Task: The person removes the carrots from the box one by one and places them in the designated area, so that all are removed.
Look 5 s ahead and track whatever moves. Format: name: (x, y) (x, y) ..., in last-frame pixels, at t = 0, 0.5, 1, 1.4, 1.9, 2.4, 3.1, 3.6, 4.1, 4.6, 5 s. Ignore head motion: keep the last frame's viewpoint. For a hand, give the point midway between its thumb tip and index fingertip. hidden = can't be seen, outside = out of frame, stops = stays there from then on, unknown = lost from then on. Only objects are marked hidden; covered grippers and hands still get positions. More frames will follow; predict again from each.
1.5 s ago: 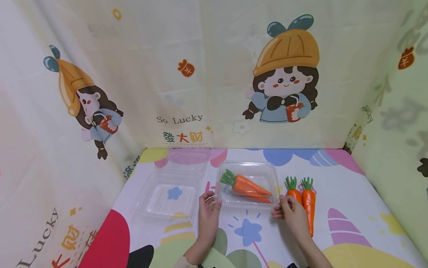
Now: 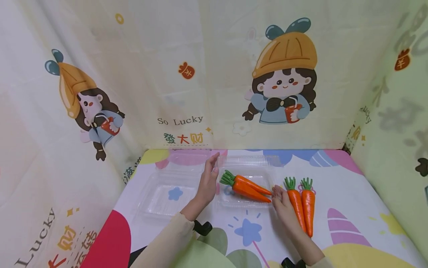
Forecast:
clear plastic clamshell box: (246, 185) (246, 185) (245, 185) (246, 187) (247, 190) (248, 193) stops
orange toy carrot with green top: (245, 189) (245, 189) (245, 189) (245, 189) (245, 189) (245, 189) (245, 189) (245, 189) (245, 189) (249, 203) (248, 202)
left hand: (217, 162) (217, 147) (218, 148) (218, 151) (218, 156) (219, 162) (219, 168) (222, 186) (219, 195) (219, 198) (219, 199)
right hand: (275, 192) (275, 193) (275, 195) (276, 199) (278, 202) (279, 206) (283, 207) (279, 194) (253, 205) (246, 209) (245, 208)

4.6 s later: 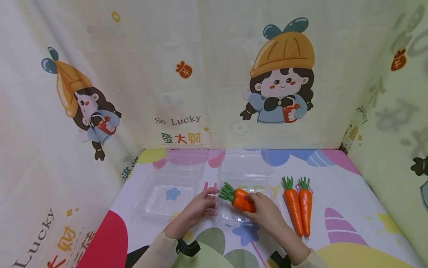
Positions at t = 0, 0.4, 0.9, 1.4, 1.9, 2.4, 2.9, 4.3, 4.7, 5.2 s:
orange toy carrot with green top: (246, 204) (246, 203) (246, 198) (254, 189) (253, 192) (258, 194) (268, 196) (313, 203) (320, 205) (321, 208)
right hand: (244, 209) (243, 208) (244, 202) (253, 186) (254, 188) (259, 188) (268, 191) (317, 197) (324, 200) (326, 204)

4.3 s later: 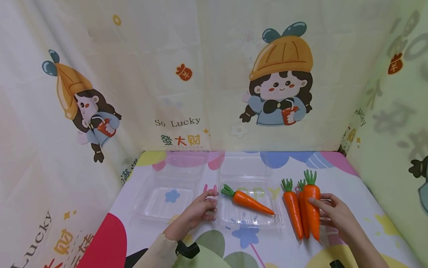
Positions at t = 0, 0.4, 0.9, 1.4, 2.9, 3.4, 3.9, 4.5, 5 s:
orange toy carrot with green top: (312, 204) (320, 207) (321, 209) stops
right hand: (317, 199) (324, 202) (326, 206) (326, 208) (312, 185) (285, 184) (262, 194) (249, 205) (246, 206)

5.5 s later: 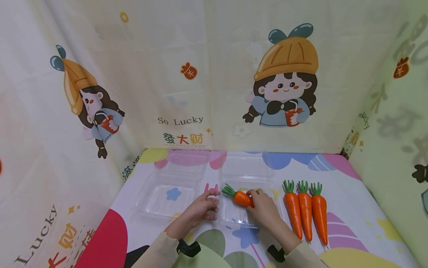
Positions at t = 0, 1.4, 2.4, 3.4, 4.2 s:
orange toy carrot with green top: (248, 201) (249, 187) (258, 192) (294, 203) (332, 210)
right hand: (247, 204) (250, 189) (259, 193) (297, 198) (338, 209)

